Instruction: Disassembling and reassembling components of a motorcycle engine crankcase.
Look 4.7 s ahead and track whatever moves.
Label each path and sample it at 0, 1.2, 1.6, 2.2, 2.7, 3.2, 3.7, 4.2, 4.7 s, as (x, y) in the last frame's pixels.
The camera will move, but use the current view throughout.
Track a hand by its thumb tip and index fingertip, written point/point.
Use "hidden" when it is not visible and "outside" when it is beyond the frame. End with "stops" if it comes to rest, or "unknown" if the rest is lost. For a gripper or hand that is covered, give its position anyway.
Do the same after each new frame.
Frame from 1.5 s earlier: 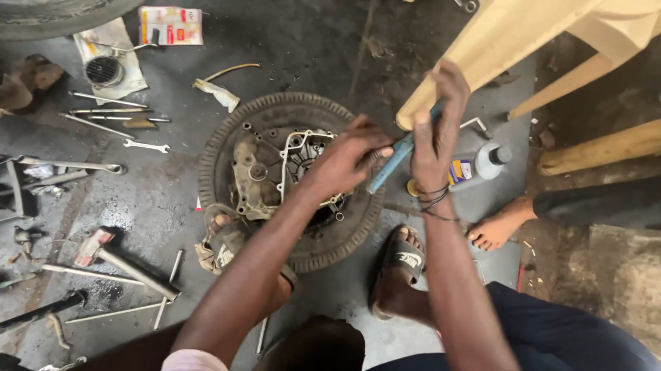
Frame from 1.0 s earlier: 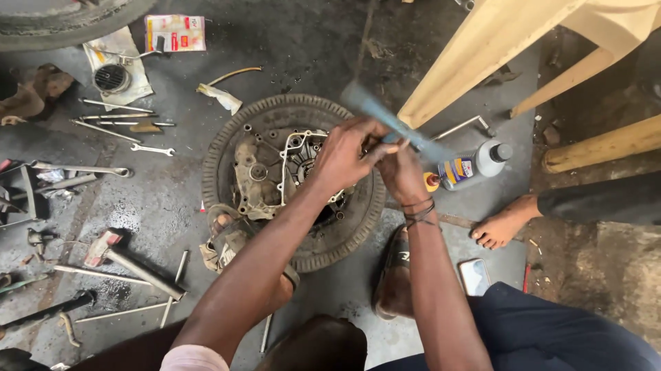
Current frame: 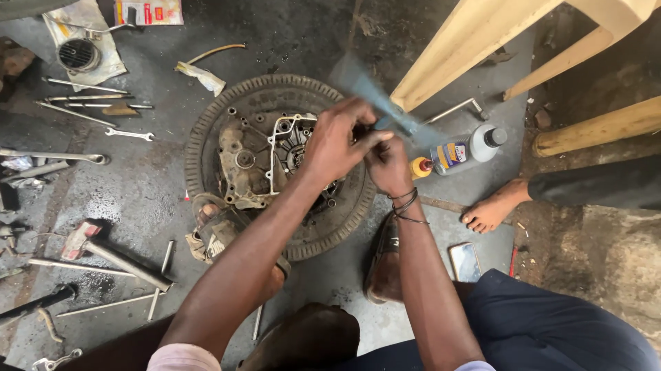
blue T-handle socket wrench: (380, 118) (359, 112) (360, 116) (366, 116) (374, 115) (384, 112) (362, 107) (364, 114) (378, 110)
left hand: (380, 139)/(375, 121) (374, 128)/(359, 112) (366, 127)/(363, 114) (379, 128)/(365, 112) (389, 132)/(371, 109) (377, 125)/(387, 109) (382, 130)/(368, 101) (374, 127)/(362, 106) (381, 128)/(375, 103)
right hand: (364, 147)/(360, 143) (354, 141)/(352, 134) (353, 141)/(351, 129) (357, 144)/(358, 140) (359, 146)/(359, 136) (365, 139)/(365, 136) (361, 142)/(361, 137) (357, 139)/(357, 133) (361, 139)/(363, 126)

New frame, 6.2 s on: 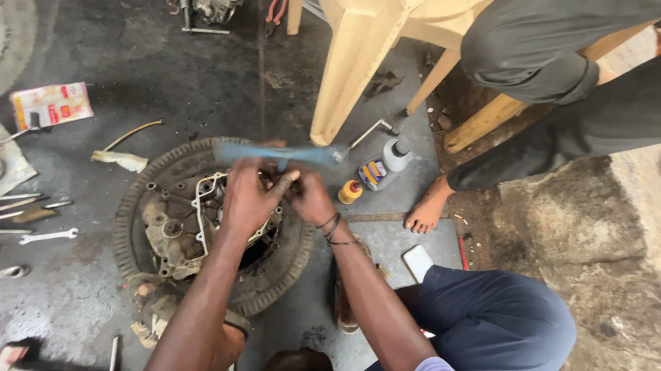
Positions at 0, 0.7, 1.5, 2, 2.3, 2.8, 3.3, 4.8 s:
blue T-handle socket wrench: (281, 163) (291, 158) (215, 175) (209, 186) (204, 168) (272, 155) (278, 150) (281, 152)
left hand: (290, 173)/(275, 154) (286, 169)/(280, 152) (223, 187)/(222, 177) (216, 193)/(217, 185) (214, 177)/(215, 164) (268, 170)/(267, 150) (270, 167)/(269, 149) (276, 170)/(269, 152)
right hand: (281, 188)/(279, 179) (286, 182)/(288, 180) (259, 199)/(265, 198) (262, 203)/(272, 197) (281, 173)/(282, 167) (274, 182)/(270, 175) (280, 176)/(276, 168) (275, 180)/(274, 171)

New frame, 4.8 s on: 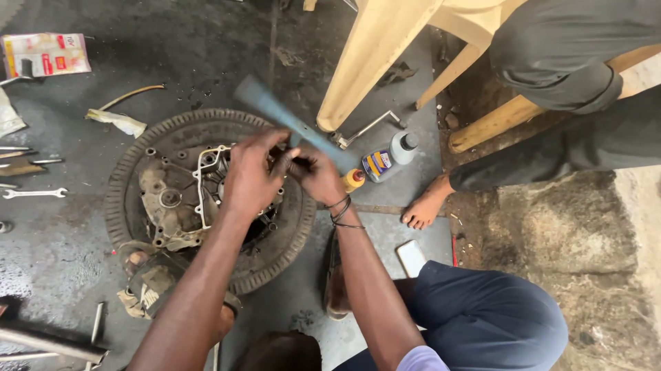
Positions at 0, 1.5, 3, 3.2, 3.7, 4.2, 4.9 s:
blue T-handle socket wrench: (294, 136) (287, 119) (272, 264) (279, 282) (294, 294) (296, 307) (291, 311)
small metal engine part: hidden hidden hidden hidden (298, 156) (306, 152) (316, 147)
left hand: (290, 155)/(284, 135) (290, 136)/(281, 116) (276, 259)/(279, 267) (285, 287)/(287, 287) (293, 299)/(290, 294) (306, 285)/(297, 277) (214, 193)/(220, 186)
right hand: (285, 165)/(284, 155) (291, 158)/(285, 154) (291, 181)/(296, 175) (285, 190)/(293, 178) (304, 143)/(297, 138) (274, 164)/(281, 164) (322, 131)/(310, 126)

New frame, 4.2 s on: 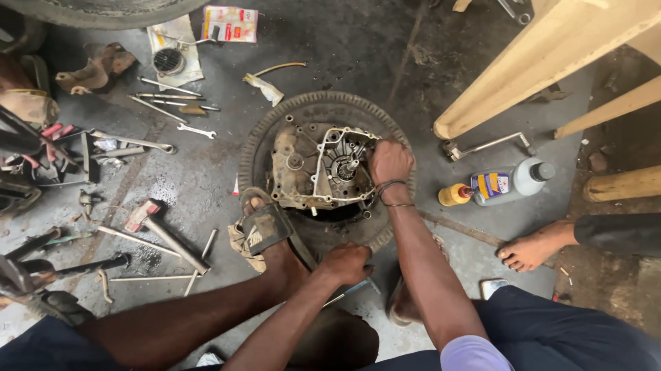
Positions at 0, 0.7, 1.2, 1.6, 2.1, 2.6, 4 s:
small metal engine part: (414, 141) (426, 139) (503, 198) outside outside hidden hidden
left hand: (370, 272)/(363, 261) (316, 158)/(323, 153) (328, 155)/(326, 152) (305, 152)/(309, 152) (264, 220)/(297, 197) (330, 246)/(373, 221) (303, 169)/(297, 132)
right hand: (375, 148)/(382, 150) (439, 124)/(427, 117) (434, 129)/(429, 137) outside unknown

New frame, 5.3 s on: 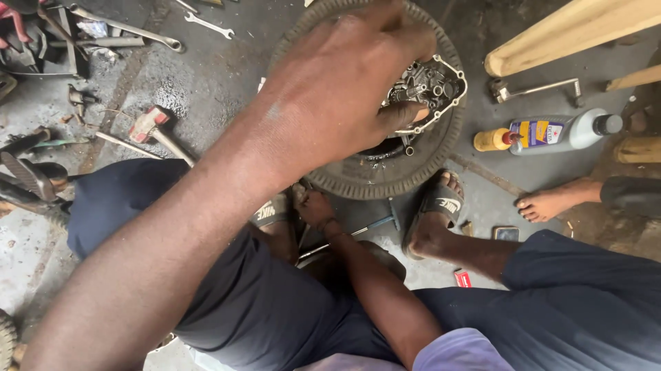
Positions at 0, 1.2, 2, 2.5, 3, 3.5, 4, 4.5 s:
left hand: (417, 112)/(424, 48) (401, 130)/(428, 55) (415, 152)/(453, 72) (481, 153)/(514, 101) (376, 105)/(404, 60) (356, 114)/(377, 79) (352, 113)/(369, 76) (350, 112)/(367, 79)
right hand: (295, 201)/(300, 201) (281, 186)/(287, 174) (312, 199)/(303, 183) outside outside outside outside outside

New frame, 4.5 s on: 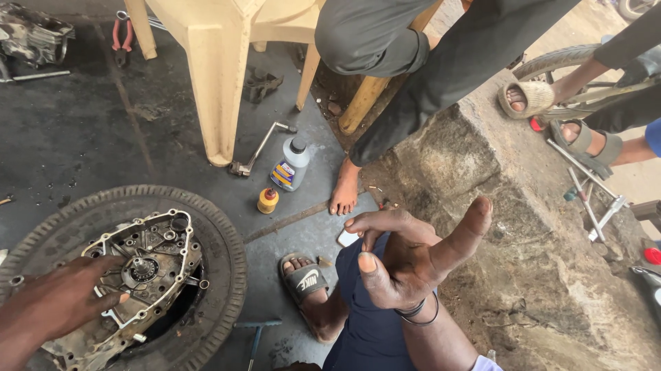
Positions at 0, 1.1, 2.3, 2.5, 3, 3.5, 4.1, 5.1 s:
left hand: (120, 299)/(115, 262) (122, 298)/(119, 259) (129, 293)/(119, 245) (129, 293)/(120, 244) (135, 291)/(130, 242) (145, 286)/(138, 238) (130, 289)/(128, 244) (124, 292)/(120, 252)
right hand: (365, 254)/(490, 203) (359, 310)/(479, 208) (306, 302)/(281, 242) (305, 304)/(279, 243) (304, 305)/(277, 245) (311, 301)/(280, 241) (427, 265)/(563, 201) (335, 214)/(423, 140)

